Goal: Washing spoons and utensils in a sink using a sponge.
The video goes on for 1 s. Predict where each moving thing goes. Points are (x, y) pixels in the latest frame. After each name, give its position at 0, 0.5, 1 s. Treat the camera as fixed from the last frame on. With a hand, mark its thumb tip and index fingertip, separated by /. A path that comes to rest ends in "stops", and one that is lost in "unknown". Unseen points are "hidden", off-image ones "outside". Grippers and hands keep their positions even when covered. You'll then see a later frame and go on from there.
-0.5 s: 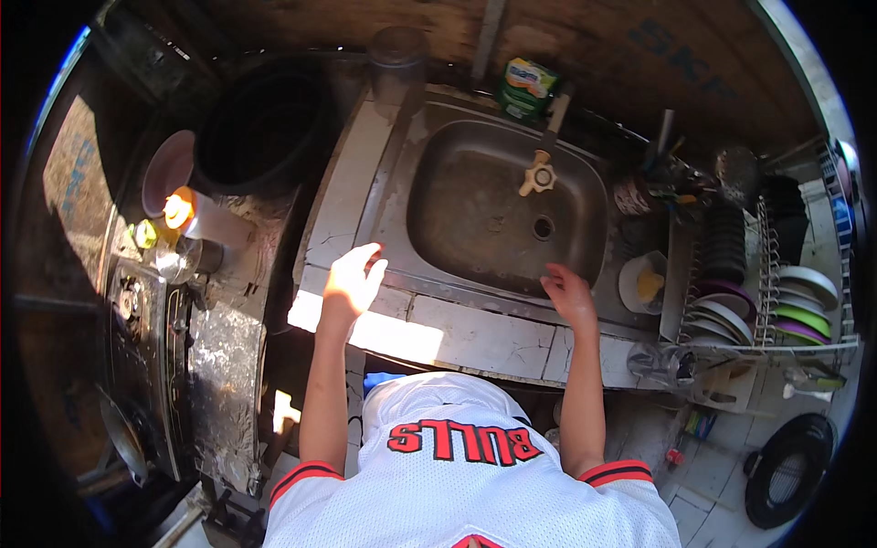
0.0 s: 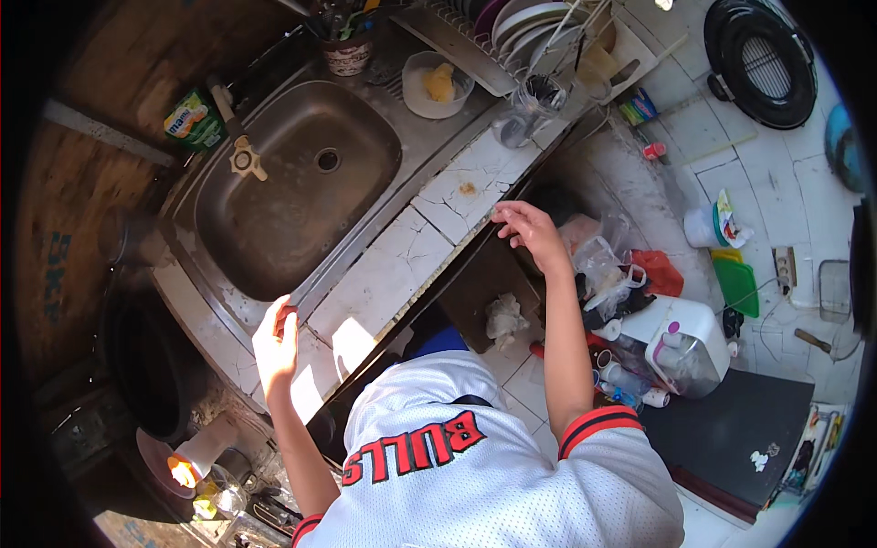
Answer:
crumpled white cloth: (504, 319) (503, 320) (517, 294)
left hand: (290, 316)/(287, 302) (359, 344)/(361, 329) (346, 342)/(350, 325)
right hand: (503, 218)/(494, 214) (495, 328)/(519, 309) (521, 299)/(527, 286)

